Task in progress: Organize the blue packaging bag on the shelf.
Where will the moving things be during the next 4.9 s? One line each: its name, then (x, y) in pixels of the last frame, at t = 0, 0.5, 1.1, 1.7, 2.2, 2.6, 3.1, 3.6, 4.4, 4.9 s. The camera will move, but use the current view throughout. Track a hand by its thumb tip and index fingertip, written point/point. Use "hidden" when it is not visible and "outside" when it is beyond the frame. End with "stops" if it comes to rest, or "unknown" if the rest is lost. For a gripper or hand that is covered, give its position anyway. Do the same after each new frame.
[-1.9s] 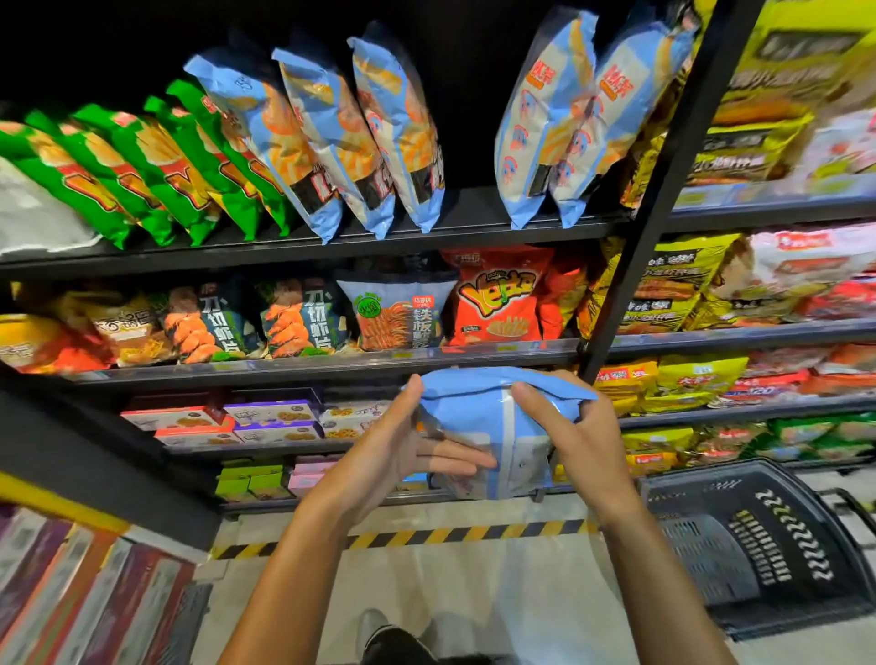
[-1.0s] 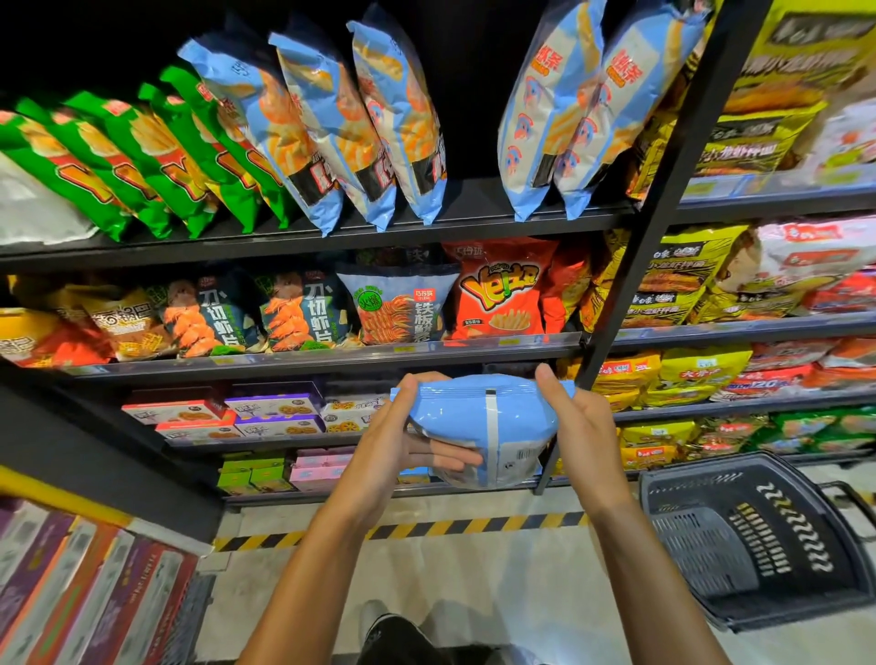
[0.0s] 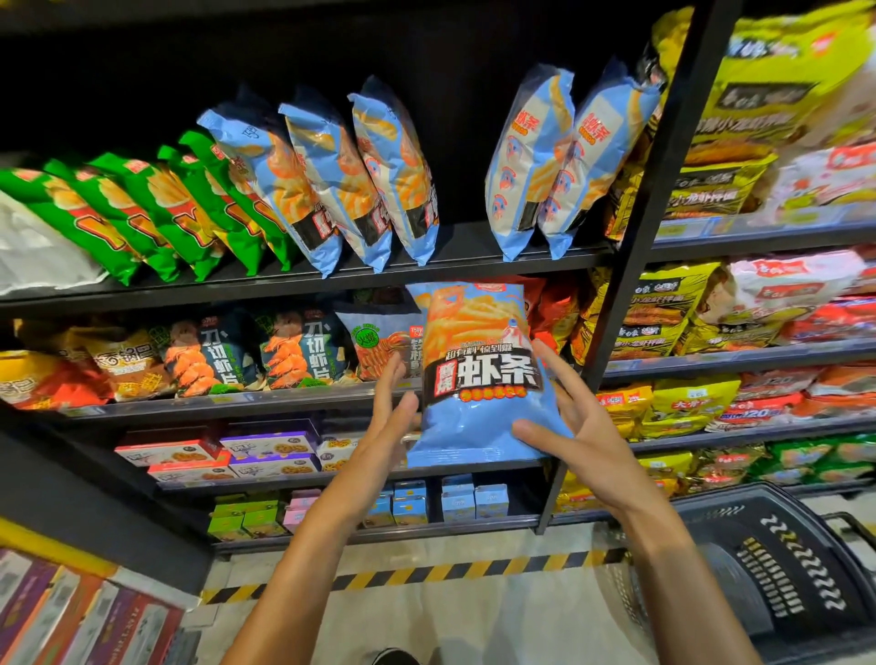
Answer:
blue shrimp snack bag: (479, 373) (444, 285) (424, 136) (471, 117) (473, 140) (469, 140) (462, 158) stops
blue shrimp snack bag: (397, 171) (397, 171) (397, 171) (397, 171) (397, 171) (397, 171) (395, 164) (415, 163) (401, 331) (362, 381)
left hand: (415, 402)/(411, 347) (433, 300)/(428, 275) (434, 191)/(397, 150) (475, 182)/(429, 130) (482, 196)/(456, 157) (481, 219)/(458, 161) (350, 271)/(362, 210) (353, 255)/(348, 203) (368, 331)/(378, 326) (297, 333)/(308, 319)
right hand: (510, 427)/(526, 345) (470, 355)/(511, 263) (504, 187)/(562, 148) (513, 191)/(560, 160) (511, 191)/(559, 158) (505, 201)/(562, 172) (376, 204)/(415, 150) (387, 206)/(431, 151) (452, 309)/(511, 252) (368, 356)/(386, 317)

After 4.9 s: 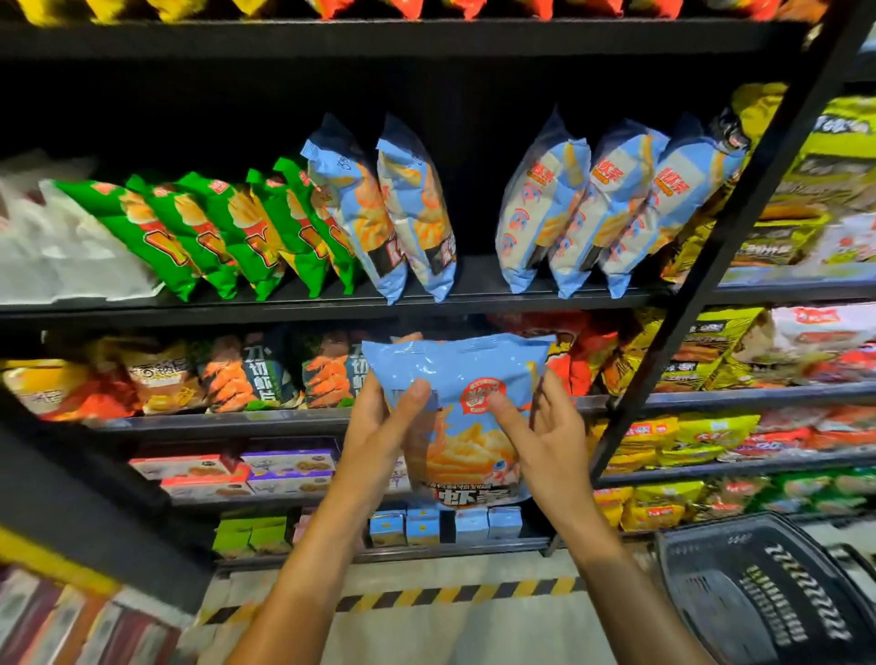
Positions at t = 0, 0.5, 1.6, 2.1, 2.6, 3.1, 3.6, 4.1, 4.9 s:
blue shrimp snack bag: (463, 418) (415, 456) (419, 479) (429, 477) (414, 432) (472, 428) (470, 426) (412, 413) (457, 426)
left hand: (437, 378)/(420, 357) (393, 423)/(388, 407) (390, 447)/(383, 446) (398, 444)/(394, 439) (373, 410)/(370, 395) (409, 446)/(464, 422) (451, 490)/(434, 419) (371, 425)/(403, 422) (422, 458)/(404, 397)
right hand: (492, 399)/(502, 360) (491, 377)/(493, 424) (460, 453)/(453, 454) (499, 410)/(468, 420) (445, 474)/(463, 395) (529, 400)/(500, 394) (522, 404)/(502, 393) (463, 433)/(458, 386) (489, 431)/(487, 395)

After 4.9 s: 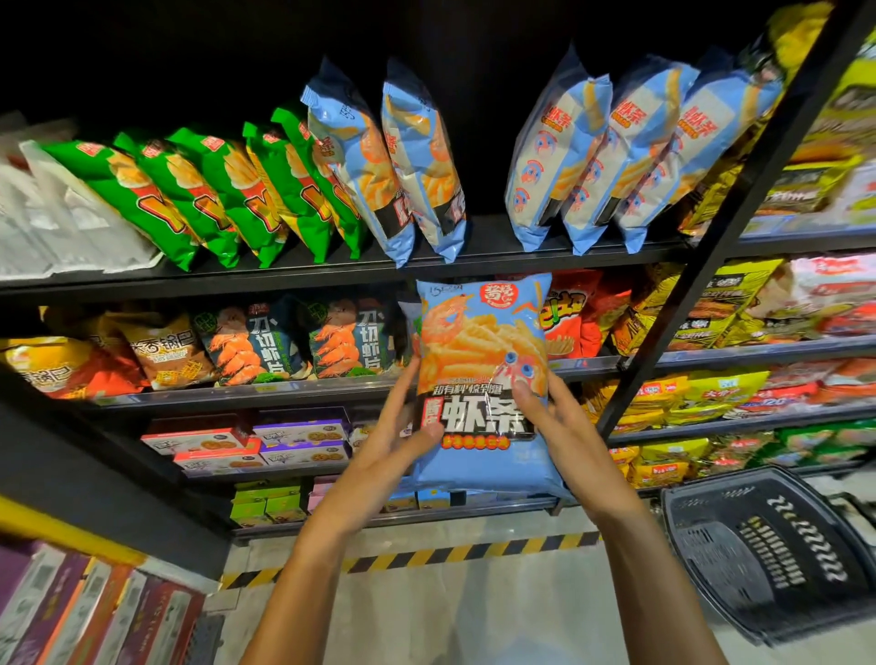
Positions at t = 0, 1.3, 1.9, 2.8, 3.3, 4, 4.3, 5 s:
blue shrimp snack bag: (482, 384) (482, 450) (466, 459) (447, 374) (414, 272) (501, 112) (522, 94) (513, 130)
left hand: (446, 417)/(423, 358) (454, 437)/(457, 414) (403, 399)/(439, 422) (419, 377)/(440, 369) (417, 328)/(402, 278) (506, 182)/(450, 132) (519, 168)/(467, 116) (506, 210)/(475, 149)
right hand: (514, 388)/(509, 352) (520, 403)/(518, 415) (532, 392)/(537, 446) (495, 420)/(502, 360) (467, 343)/(487, 283) (567, 183)/(614, 124) (546, 169)/(630, 90) (564, 167)/(618, 110)

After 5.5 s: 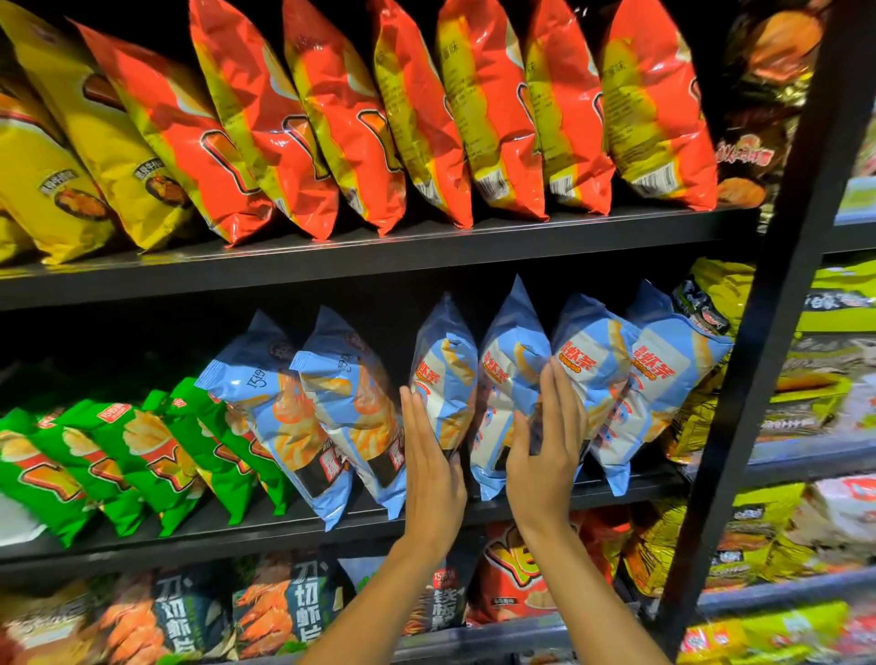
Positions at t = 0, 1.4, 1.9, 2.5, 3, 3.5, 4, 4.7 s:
blue shrimp snack bag: (445, 377) (433, 398) stops
blue shrimp snack bag: (356, 409) (318, 418) (238, 532) outside outside outside outside outside
left hand: (450, 453)/(414, 399) (279, 532)/(291, 474) (255, 588)/(237, 519) outside/(308, 597) outside outside outside outside
right hand: (521, 413)/(552, 369) (318, 475)/(364, 412) outside/(288, 571) (388, 638)/(401, 575) outside/(401, 619) outside outside outside

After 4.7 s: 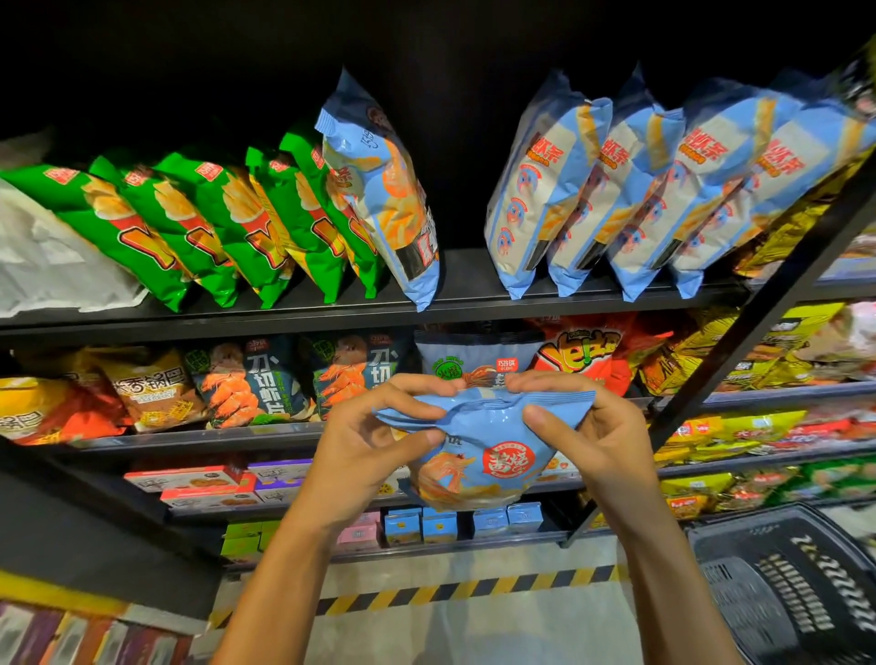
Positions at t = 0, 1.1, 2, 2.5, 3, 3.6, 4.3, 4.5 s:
blue shrimp snack bag: (482, 446) (493, 406) (511, 395) (437, 384) (426, 398) (482, 389) (485, 460) (476, 458)
left hand: (439, 433)/(441, 416) (436, 389)/(412, 332) (463, 423)/(464, 389) (394, 391)/(421, 390) (379, 404)/(410, 398) (459, 446)/(444, 402) (462, 469)/(461, 406) (447, 448)/(457, 410)
right hand: (527, 414)/(522, 389) (514, 436)/(521, 394) (548, 392)/(557, 374) (498, 414)/(508, 358) (467, 436)/(483, 373) (496, 433)/(504, 378) (517, 444)/(522, 392) (512, 455)/(505, 402)

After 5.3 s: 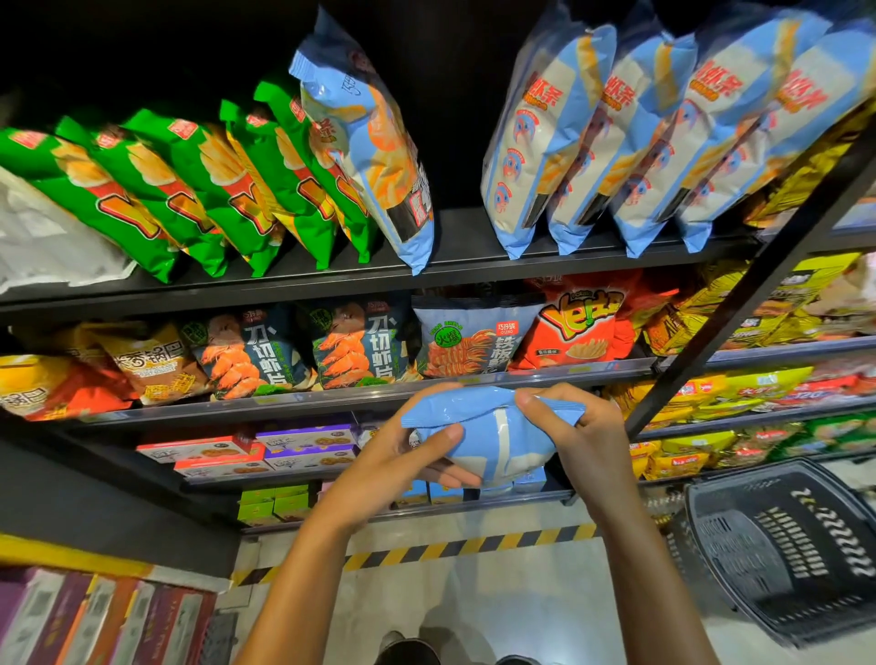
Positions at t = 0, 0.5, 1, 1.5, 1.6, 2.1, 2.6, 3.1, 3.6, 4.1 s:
blue shrimp snack bag: (490, 436) (481, 434) (479, 428) (490, 400) (493, 397) (510, 331) (455, 139) (464, 84) (475, 106) (479, 111)
left hand: (462, 429)/(466, 396) (437, 393)/(465, 419) (402, 377)/(454, 406) (462, 431)/(490, 409) (467, 437)/(487, 392) (492, 370)/(479, 339) (465, 222)/(426, 168) (472, 169)/(414, 108) (486, 183)/(445, 118) (500, 204)/(464, 134)
right hand: (523, 395)/(529, 422) (514, 395)/(510, 398) (543, 381)/(511, 402) (524, 418)/(520, 380) (528, 424)/(530, 369) (556, 402)/(573, 312) (558, 229)/(584, 170) (510, 183)/(594, 120) (518, 179)/(590, 132) (519, 195)/(594, 141)

